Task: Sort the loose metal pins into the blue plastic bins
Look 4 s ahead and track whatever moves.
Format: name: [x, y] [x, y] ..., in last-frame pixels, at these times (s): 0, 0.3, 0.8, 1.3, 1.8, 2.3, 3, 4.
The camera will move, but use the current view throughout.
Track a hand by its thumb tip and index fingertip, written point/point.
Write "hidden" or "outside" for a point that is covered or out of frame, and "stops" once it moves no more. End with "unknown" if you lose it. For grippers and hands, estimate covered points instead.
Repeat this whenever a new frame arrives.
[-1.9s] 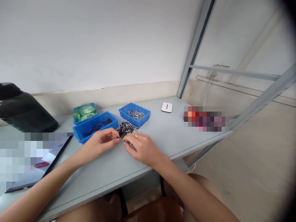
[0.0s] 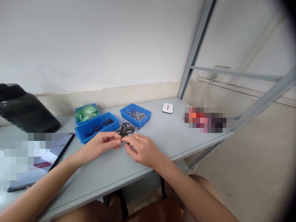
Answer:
dark metal pin: [122, 141] [123, 140] [124, 142] [123, 139] [122, 139] [128, 133] hidden hidden
right hand: [127, 145]/[122, 143] [128, 143]/[122, 138] [128, 142]/[125, 142] [127, 144]/[124, 142] [126, 148]/[122, 145] [132, 136]/[128, 132] [112, 131]/[110, 128] [133, 138]/[132, 138]

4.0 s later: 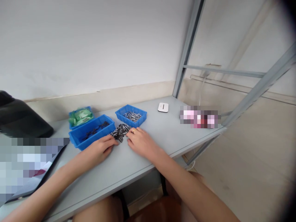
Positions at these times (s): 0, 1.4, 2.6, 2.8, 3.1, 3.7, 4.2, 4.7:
left hand: [113, 145]/[119, 146] [116, 143]/[118, 141] stops
right hand: [129, 139]/[129, 140] [126, 138]/[125, 141] [125, 140]/[125, 142] [124, 143]/[124, 145] [125, 143]/[117, 139] [126, 141]/[120, 140] stops

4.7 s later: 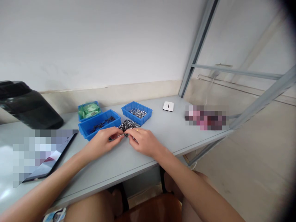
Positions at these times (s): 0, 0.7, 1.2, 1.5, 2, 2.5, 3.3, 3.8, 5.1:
silver metal pin: [122, 136] [121, 144] [126, 139] [124, 139] [133, 131] [123, 130] [126, 132] stops
left hand: [123, 137]/[124, 137] [121, 145]/[120, 143] [126, 140]/[126, 141] [124, 141]/[123, 140] [135, 130]/[132, 130] [125, 132]/[123, 134] [127, 133]/[125, 134] stops
right hand: [131, 136]/[125, 135] [129, 140]/[127, 141] [130, 140]/[130, 141] [129, 138]/[129, 139] [132, 134]/[132, 137] [133, 136]/[125, 129] [133, 138]/[127, 136] [133, 139]/[126, 133] [134, 138]/[127, 132]

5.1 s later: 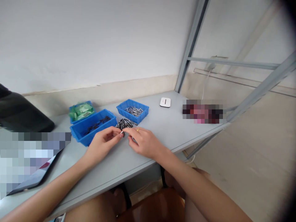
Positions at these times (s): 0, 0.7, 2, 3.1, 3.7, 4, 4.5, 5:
left hand: [124, 135]/[123, 135] [124, 136]/[123, 135] [119, 137]/[122, 136] [121, 140]/[124, 138] [120, 140]/[124, 140] [120, 142]/[126, 141] [121, 142]/[128, 143] [117, 142]/[121, 139]
right hand: [130, 138]/[123, 132] [130, 137]/[123, 129] [128, 136]/[126, 131] [136, 123]/[134, 112] [133, 136]/[130, 136] stops

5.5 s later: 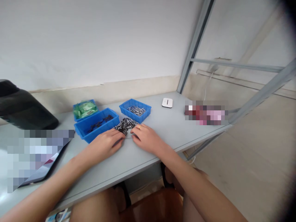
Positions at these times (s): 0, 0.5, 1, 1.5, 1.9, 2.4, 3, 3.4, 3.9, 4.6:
left hand: [123, 141]/[125, 140] [123, 139]/[126, 136] [124, 136]/[125, 133] [123, 134]/[124, 132] [124, 136]/[123, 138] [124, 135]/[124, 133] [124, 136]/[125, 134] [124, 136]/[125, 134] [124, 135]/[125, 133] [124, 137]/[125, 137]
right hand: [134, 136]/[132, 136] [131, 136]/[131, 138] [132, 135]/[130, 136] [132, 138]/[127, 135] [131, 141]/[120, 134] [132, 137]/[127, 135] [133, 134]/[127, 130] [131, 135]/[129, 135] [133, 133]/[131, 134] [131, 135]/[130, 135]

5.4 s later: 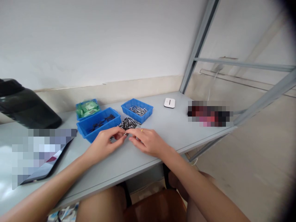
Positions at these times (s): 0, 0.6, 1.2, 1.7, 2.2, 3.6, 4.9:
right hand: [131, 139]/[126, 133] [133, 136]/[130, 137] [133, 138]/[132, 140] [132, 136]/[129, 135] [135, 132]/[133, 132] [140, 125]/[138, 114] [134, 137]/[133, 139]

